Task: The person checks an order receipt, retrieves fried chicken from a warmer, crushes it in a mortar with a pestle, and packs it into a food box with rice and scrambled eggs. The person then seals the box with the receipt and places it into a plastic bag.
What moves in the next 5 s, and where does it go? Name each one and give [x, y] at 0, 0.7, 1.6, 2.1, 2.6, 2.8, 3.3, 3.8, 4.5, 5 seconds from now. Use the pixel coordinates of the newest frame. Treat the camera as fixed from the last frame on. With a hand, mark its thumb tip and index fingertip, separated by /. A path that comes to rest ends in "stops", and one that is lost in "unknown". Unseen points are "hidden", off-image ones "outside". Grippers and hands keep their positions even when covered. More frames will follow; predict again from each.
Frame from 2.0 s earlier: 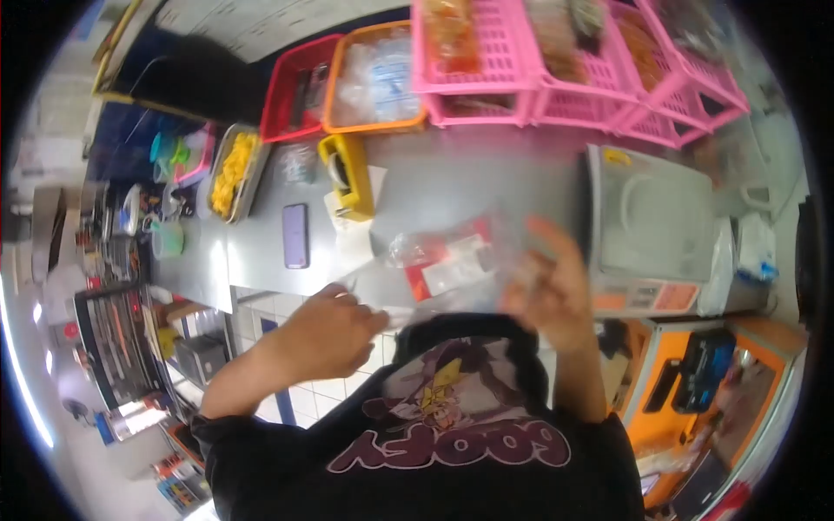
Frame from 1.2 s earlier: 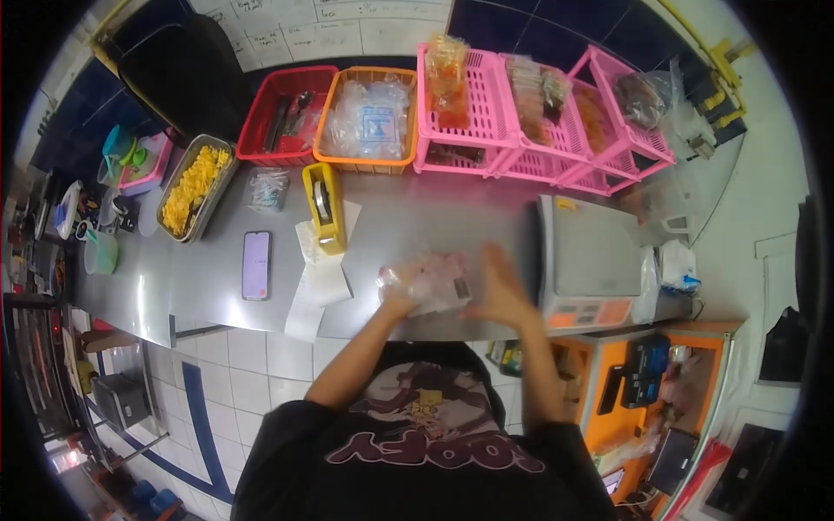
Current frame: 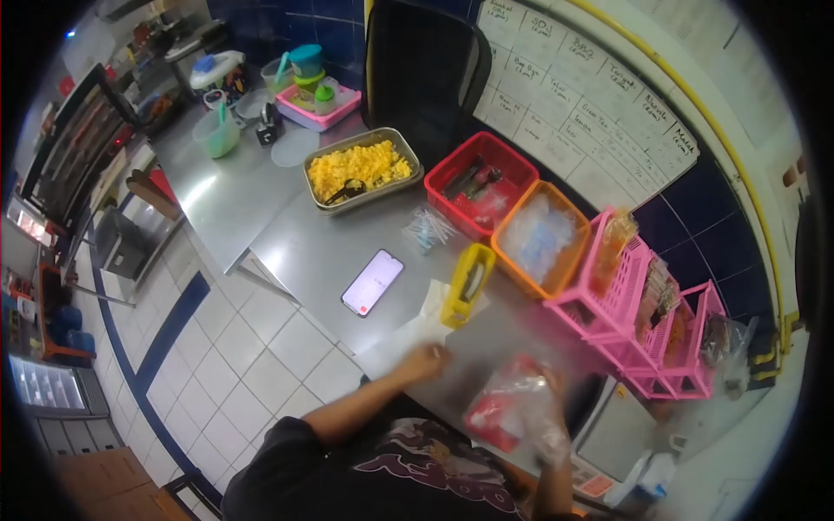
red food box in clear plastic bag: [506, 408] [486, 389] [487, 390] [487, 388] [493, 393] [495, 392] [497, 391] [495, 391] [493, 397] [511, 400]
left hand: [452, 349]/[447, 356] [422, 214]/[421, 214] [413, 209]/[411, 210] [417, 215]/[416, 217] [411, 213]/[410, 212] [409, 217]/[411, 216] [434, 214]/[432, 211] [450, 227]/[438, 220] [475, 270]/[473, 271] [496, 405]/[498, 399]
right hand: [528, 385]/[533, 358] [525, 398]/[533, 381] [519, 399]/[534, 387] [519, 401]/[534, 386] [523, 408]/[531, 395] [506, 402]/[521, 390] [505, 399]/[525, 380] [505, 395]/[515, 382] [503, 420]/[520, 402] [512, 413]/[528, 396]

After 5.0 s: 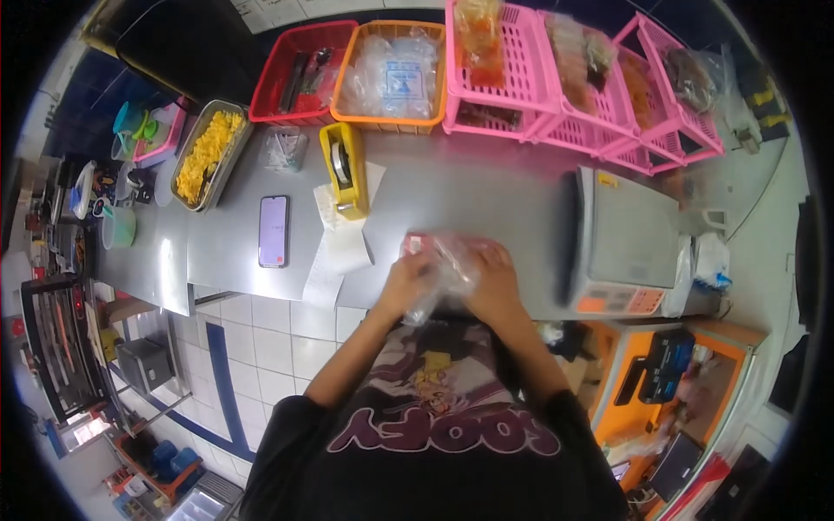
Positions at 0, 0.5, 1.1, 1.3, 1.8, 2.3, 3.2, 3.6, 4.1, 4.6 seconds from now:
red food box in clear plastic bag: [450, 260] [443, 255] [446, 258] [445, 257] [447, 261] [471, 269] hidden hidden hidden hidden
left hand: [438, 274]/[440, 266] [447, 277]/[449, 277] [448, 280]/[451, 279] [451, 278]/[453, 279] [448, 283]/[442, 280] [417, 284]/[410, 277] [232, 402]/[236, 403] [226, 455]/[229, 453] [145, 419]/[147, 419] [86, 418]/[88, 418]
right hand: [455, 276]/[459, 248] [463, 259]/[457, 247] [467, 263]/[464, 253] [466, 264]/[464, 252] [468, 279]/[467, 262] [505, 285]/[512, 266] [141, 365]/[141, 359] [101, 410]/[102, 407] [103, 388]/[107, 384] [88, 382]/[90, 380]

